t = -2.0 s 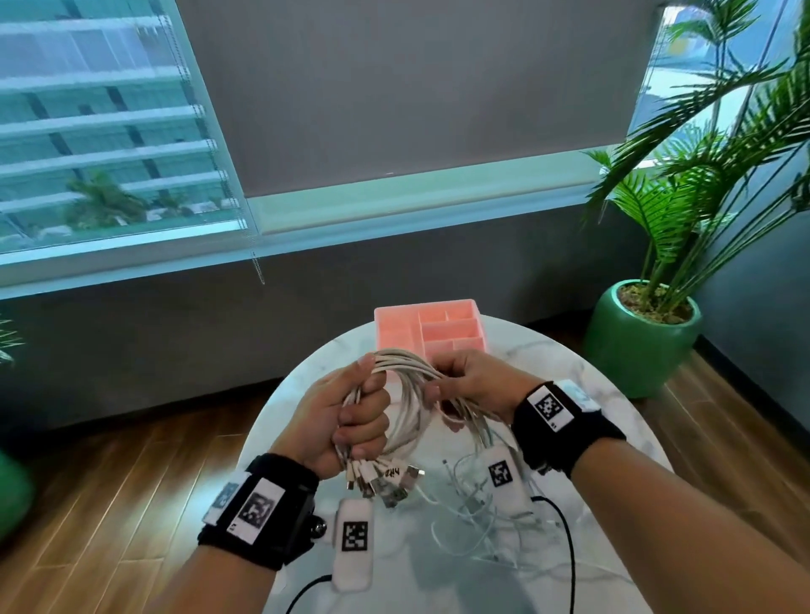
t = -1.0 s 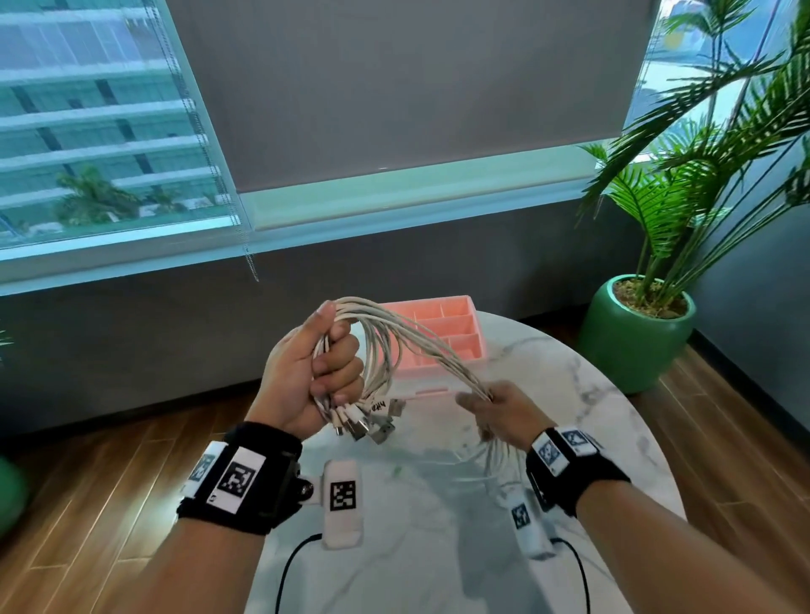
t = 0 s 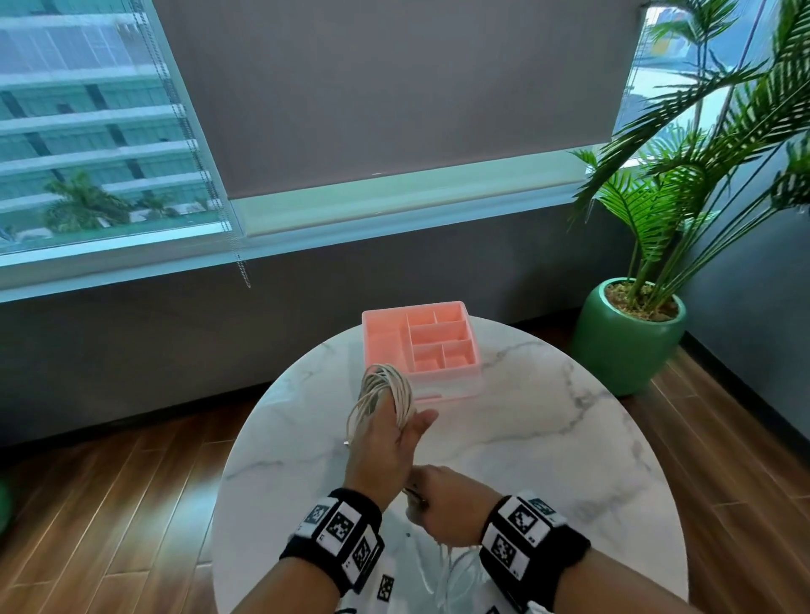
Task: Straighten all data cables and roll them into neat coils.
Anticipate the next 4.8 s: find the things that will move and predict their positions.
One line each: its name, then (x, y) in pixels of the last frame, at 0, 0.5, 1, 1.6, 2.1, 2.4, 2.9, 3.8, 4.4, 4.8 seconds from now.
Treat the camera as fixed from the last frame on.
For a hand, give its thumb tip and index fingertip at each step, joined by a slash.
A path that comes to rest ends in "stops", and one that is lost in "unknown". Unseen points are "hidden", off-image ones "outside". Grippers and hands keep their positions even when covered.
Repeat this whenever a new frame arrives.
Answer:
bundle of white data cables: (385, 399) (397, 433) (414, 486) (405, 458) (339, 402) (319, 387) (373, 393) (333, 432) (341, 417) (386, 406)
left hand: (430, 408)/(407, 409) (420, 412)/(414, 428) (451, 475)/(424, 480) (424, 438)/(409, 448) (323, 360)/(310, 384) (296, 344)/(289, 370) (367, 351)/(354, 375) (331, 390)/(314, 411) (338, 381)/(321, 402) (404, 383)/(391, 398)
right hand: (417, 501)/(417, 501) (428, 477)/(415, 483) (418, 454)/(426, 433) (435, 408)/(436, 409) (491, 398)/(507, 420) (543, 403)/(583, 423) (413, 362)/(411, 360) (549, 356)/(552, 355) (571, 408)/(579, 433) (405, 420)/(382, 343)

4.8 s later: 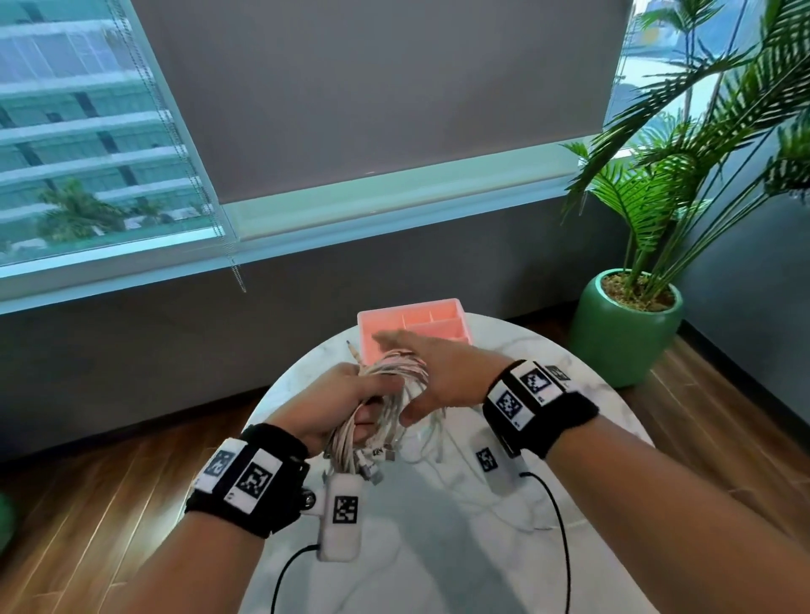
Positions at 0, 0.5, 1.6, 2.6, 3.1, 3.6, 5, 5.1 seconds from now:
bundle of white data cables: (382, 408) (365, 436) (399, 419) (423, 478) (400, 422) (387, 400) (329, 366) (367, 385)
left hand: (400, 384)/(386, 400) (376, 410)/(354, 424) (380, 368)/(374, 418) (441, 439)/(421, 461) (395, 381)/(364, 409) (349, 354)/(352, 385) (371, 361)/(354, 380) (391, 392)/(381, 405)
right hand: (402, 421)/(377, 344) (426, 389)/(426, 395) (407, 454)/(399, 455) (418, 428)/(436, 404) (415, 414)/(406, 381) (413, 376)/(393, 415) (388, 483)/(398, 482) (386, 444)/(388, 448)

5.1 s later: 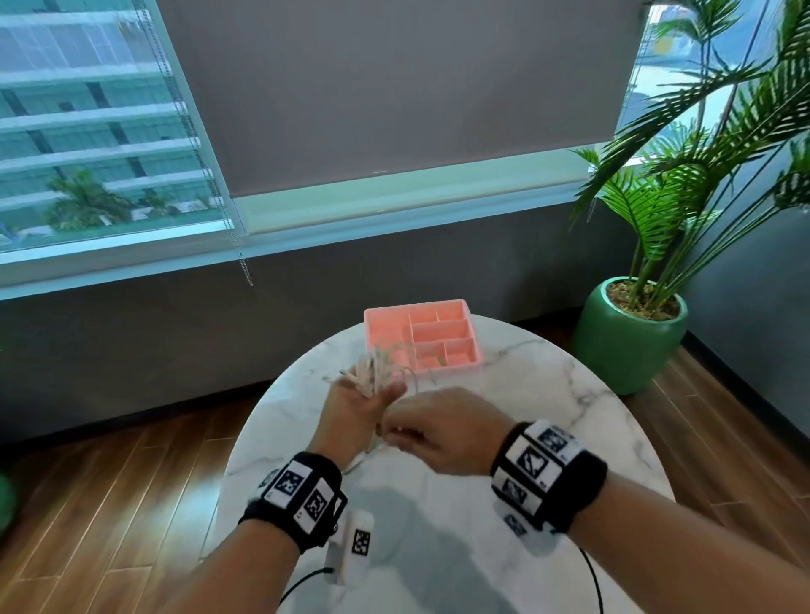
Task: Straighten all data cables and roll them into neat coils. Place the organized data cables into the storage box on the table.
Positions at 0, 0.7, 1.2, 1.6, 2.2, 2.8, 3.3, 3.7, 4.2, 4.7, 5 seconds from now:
bundle of white data cables: (375, 380) (403, 416) (373, 383) (395, 405) (382, 380) (397, 391) (421, 411) (418, 398) (351, 354) (397, 394) (418, 467)
left hand: (397, 388)/(388, 400) (393, 369)/(367, 399) (344, 333)/(343, 360) (389, 347)/(384, 375) (352, 334)/(346, 361) (371, 357)/(366, 391) (401, 390)/(406, 396) (394, 371)/(396, 378) (330, 343)/(329, 357) (411, 388)/(398, 394) (405, 391)/(418, 434)
right hand: (392, 439)/(394, 442) (462, 361)/(462, 376) (476, 379)/(460, 381) (380, 366)/(377, 320) (404, 365)/(379, 369) (390, 394)/(389, 381) (427, 402)/(459, 360) (445, 373)/(426, 377) (443, 460)/(433, 470) (415, 461)/(418, 477) (403, 421)/(406, 418)

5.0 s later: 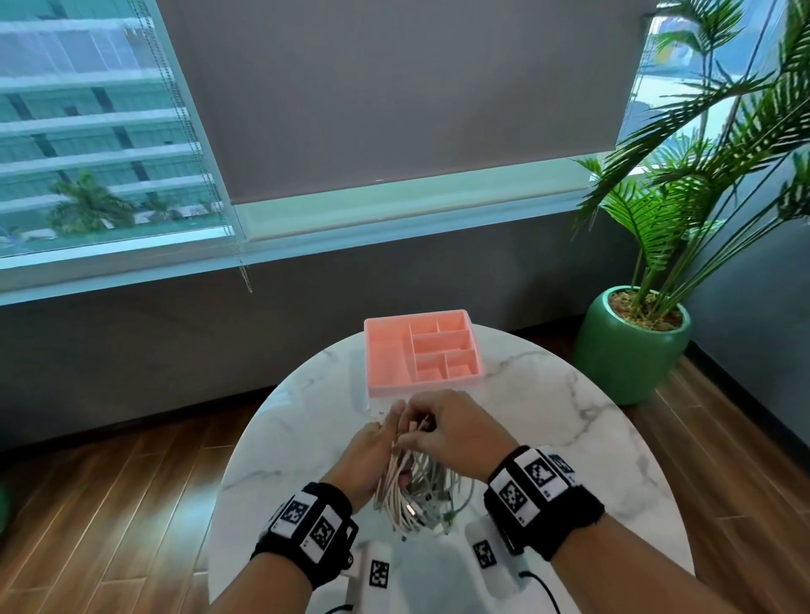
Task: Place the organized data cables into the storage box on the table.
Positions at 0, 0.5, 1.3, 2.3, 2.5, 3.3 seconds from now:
bundle of white data cables: (418, 487) (431, 489) (441, 508) (459, 500) (502, 499) (526, 499)
translucent storage box drawer: (424, 394) (424, 394) (424, 394) (424, 394) (424, 394) (467, 364)
left hand: (405, 407)/(417, 453) (441, 473)/(446, 463) (446, 461)/(428, 466) (402, 448)/(410, 459) (404, 445)/(409, 459) (430, 397)/(430, 404)
right hand: (402, 440)/(405, 436) (422, 483)/(408, 408) (440, 467)/(444, 469) (475, 467)/(476, 469) (510, 467)/(516, 468) (537, 472)/(537, 470)

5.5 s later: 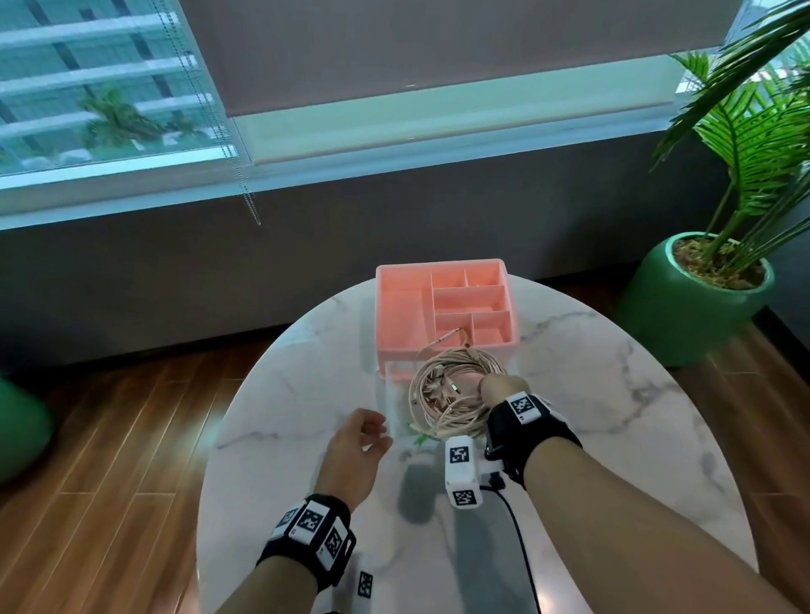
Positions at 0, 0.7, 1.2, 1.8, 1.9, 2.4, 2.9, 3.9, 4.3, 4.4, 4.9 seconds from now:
left hand: (386, 439)/(383, 427) (382, 440)/(386, 417) (384, 434)/(392, 437) (388, 437)/(397, 441) (387, 439)/(396, 442) (389, 449)/(397, 452) (392, 452)/(400, 450) (391, 460)/(383, 440) (391, 454)/(385, 444) (392, 452)/(382, 441) (384, 463)/(379, 436)
right hand: (480, 384)/(484, 390) (477, 408)/(479, 417) (477, 406)/(477, 409) (483, 400)/(480, 395) (485, 407)/(485, 404) (467, 422)/(480, 411) (452, 372)/(461, 400) (445, 438)/(447, 416) (441, 442)/(452, 426) (441, 438)/(458, 430) (432, 412)/(442, 412)

